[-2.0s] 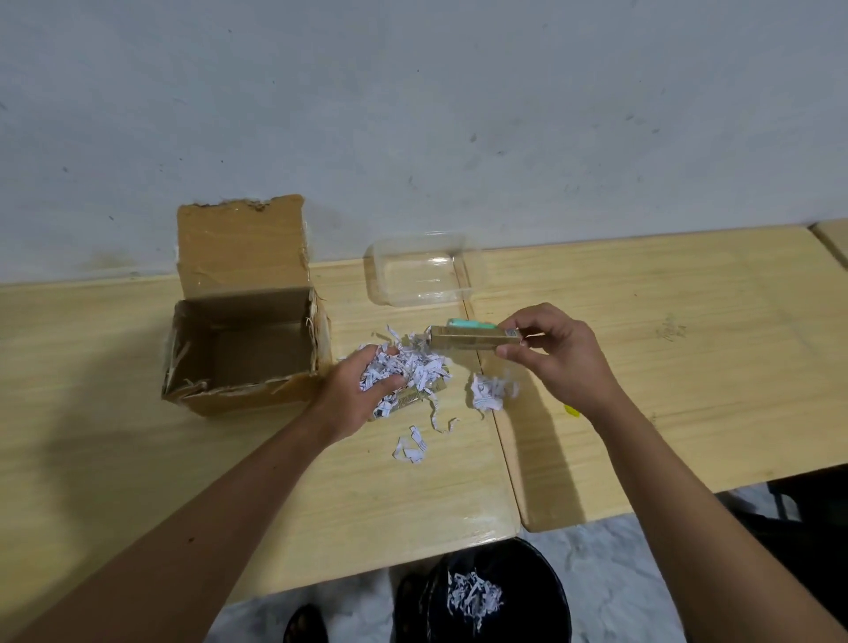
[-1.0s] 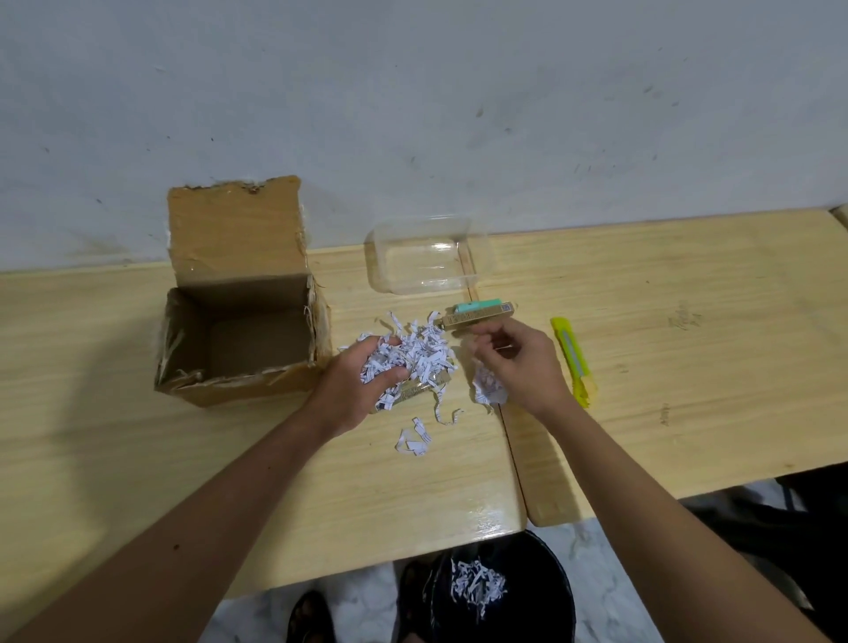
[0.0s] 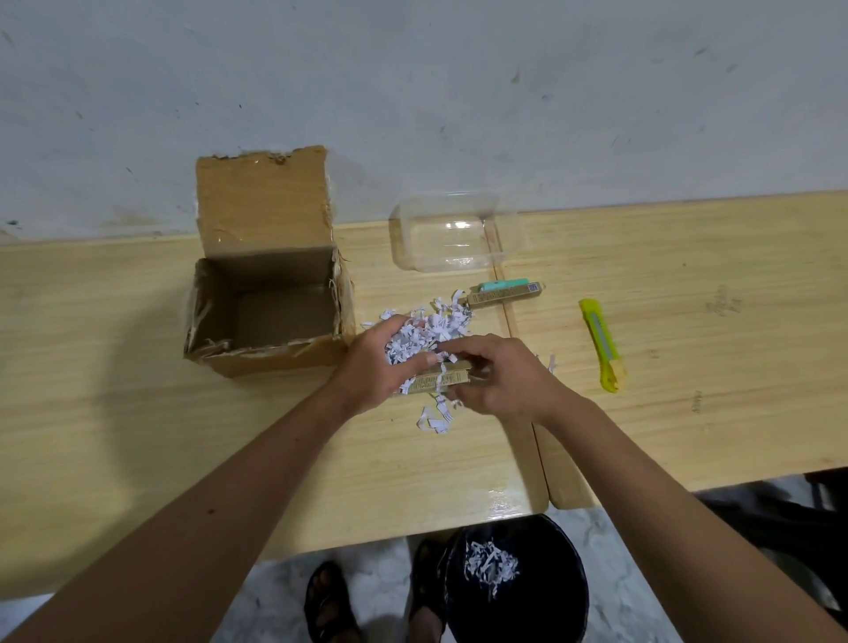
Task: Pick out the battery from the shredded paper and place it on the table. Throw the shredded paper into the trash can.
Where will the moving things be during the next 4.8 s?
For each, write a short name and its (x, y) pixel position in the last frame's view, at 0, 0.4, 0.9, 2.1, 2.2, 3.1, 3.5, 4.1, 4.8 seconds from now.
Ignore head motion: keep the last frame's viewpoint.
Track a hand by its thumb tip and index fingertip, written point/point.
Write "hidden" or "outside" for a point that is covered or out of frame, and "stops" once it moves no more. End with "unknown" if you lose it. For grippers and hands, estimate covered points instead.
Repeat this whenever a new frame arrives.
battery pack with teal and red label: (435, 379) (431, 383) (434, 386) (511, 313) stops
bunch of shredded white paper: (428, 331) (428, 332) (430, 335) (422, 335) (421, 335) (431, 343) (426, 349) (438, 364) (578, 502)
left hand: (432, 361)/(419, 328) (434, 351)/(417, 323) (430, 350)/(412, 321) (423, 362)/(414, 335) (422, 362)/(409, 328) (421, 371)/(409, 318) (409, 383)/(394, 316) (387, 399)/(401, 357) (599, 583)/(644, 554)
right hand: (450, 391)/(438, 353) (455, 380)/(451, 355) (458, 400)/(454, 366) (536, 332)/(542, 299) (532, 333)/(541, 298) (440, 390)/(460, 322) (418, 400)/(420, 298) (423, 395)/(427, 370) (642, 619)/(664, 582)

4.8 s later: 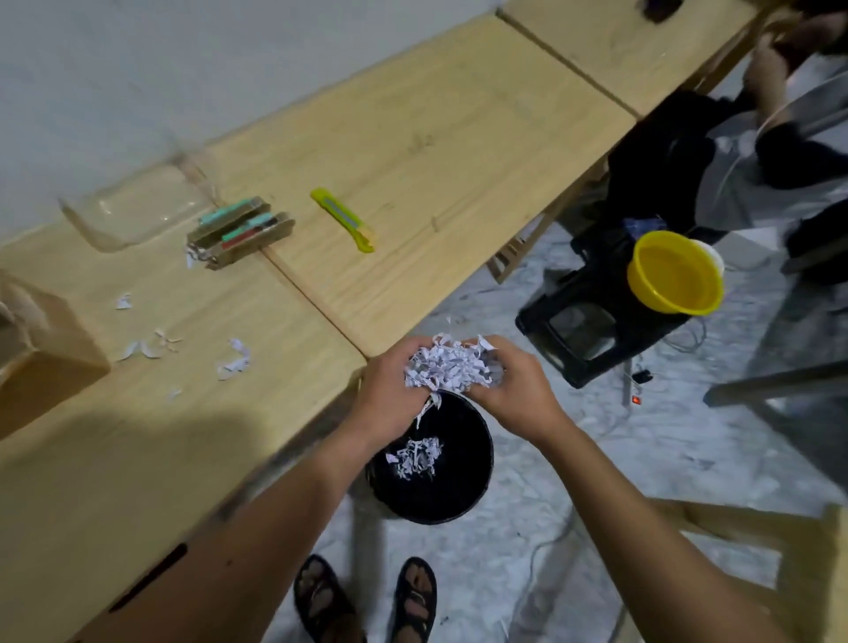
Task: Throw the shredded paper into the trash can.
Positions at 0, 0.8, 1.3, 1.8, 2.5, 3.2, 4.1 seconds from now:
bunch of shredded white paper: (448, 365) (426, 457) stops
small white paper scraps: (235, 359) (235, 359) (235, 359) (235, 359) (186, 356) (196, 331) (154, 322)
left hand: (426, 387)/(439, 346) (487, 464)/(488, 415) (453, 422)/(450, 376) (158, 410)/(117, 376) (144, 428)/(114, 391) stops
right hand: (458, 387)/(461, 354) (513, 466)/(511, 424) (494, 429)/(493, 392) (260, 385)/(253, 340) (179, 370)/(168, 366) (165, 315)/(160, 279) (151, 330)/(123, 312)

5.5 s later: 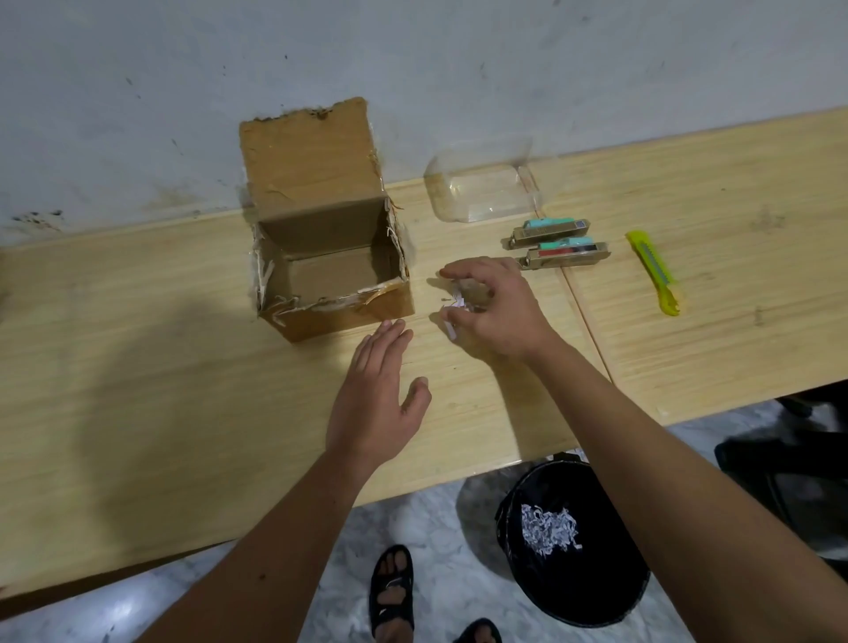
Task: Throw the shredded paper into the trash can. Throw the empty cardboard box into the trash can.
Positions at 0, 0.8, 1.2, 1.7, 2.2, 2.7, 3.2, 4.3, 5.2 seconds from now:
small white paper scraps: (456, 308) (457, 328) (449, 338) (549, 372) (698, 518) (655, 551) hidden hidden hidden
brown cardboard box: (330, 256) (330, 256) (330, 256) (330, 256) (330, 256) (330, 256) (330, 256) (330, 256) (367, 282)
left hand: (419, 377)/(406, 331) (418, 378)/(408, 333) (418, 380)/(408, 333) (433, 376)/(426, 336) (637, 404)/(635, 350) (637, 409)/(637, 355) (634, 410)/(632, 359) (379, 254)/(377, 201) (187, 230)/(259, 220)
right hand: (445, 311)/(445, 271) (448, 352)/(443, 291) (451, 347)/(443, 342) (555, 377)/(548, 375) (678, 504)/(674, 498) (662, 564)/(660, 545) (688, 562)/(675, 543) (513, 323)/(504, 305) (386, 185)/(373, 198)

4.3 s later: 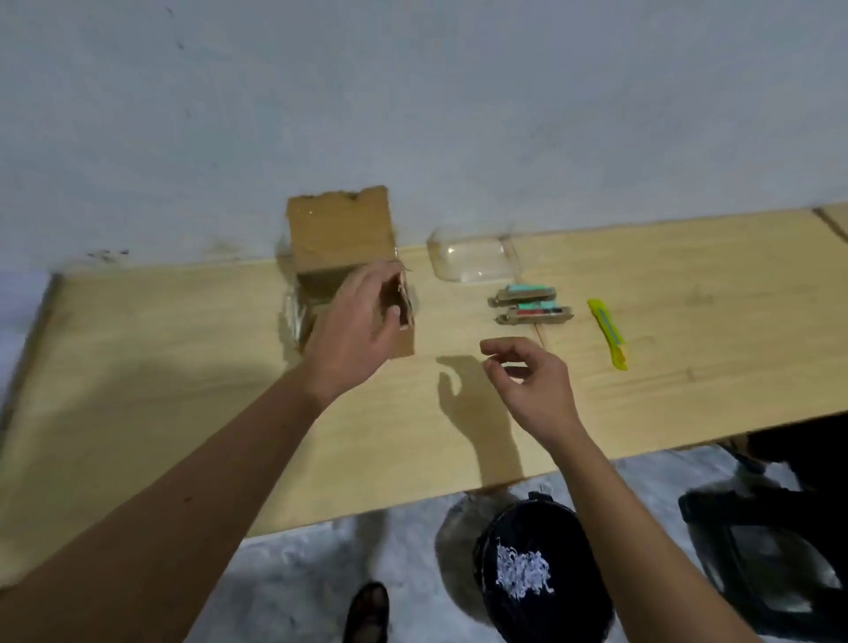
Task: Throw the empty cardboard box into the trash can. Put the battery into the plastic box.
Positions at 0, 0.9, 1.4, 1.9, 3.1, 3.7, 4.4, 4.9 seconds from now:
battery pack with teal label: (525, 293) (525, 293) (525, 293) (525, 293) (525, 293) (525, 293) (512, 292) (503, 303)
battery pack with teal and red label: (537, 313) (537, 313) (537, 313) (537, 313) (537, 313) (537, 313) (526, 311) (511, 319)
brown cardboard box: (347, 298) (370, 324) (373, 326) (507, 323) (528, 572) stops
left hand: (393, 306)/(395, 268) (242, 277)/(296, 271) (319, 311)/(305, 288) (497, 312)/(472, 272) (639, 567)/(601, 503) (574, 397)/(543, 351) (432, 320)/(403, 285) (431, 321)/(405, 281)
right hand: (491, 364)/(484, 350) (399, 253)/(387, 261) (390, 295)/(392, 277) (586, 330)/(597, 301) (696, 633)/(722, 613) (640, 435)/(662, 404) (525, 325)/(518, 285) (501, 332)/(504, 292)

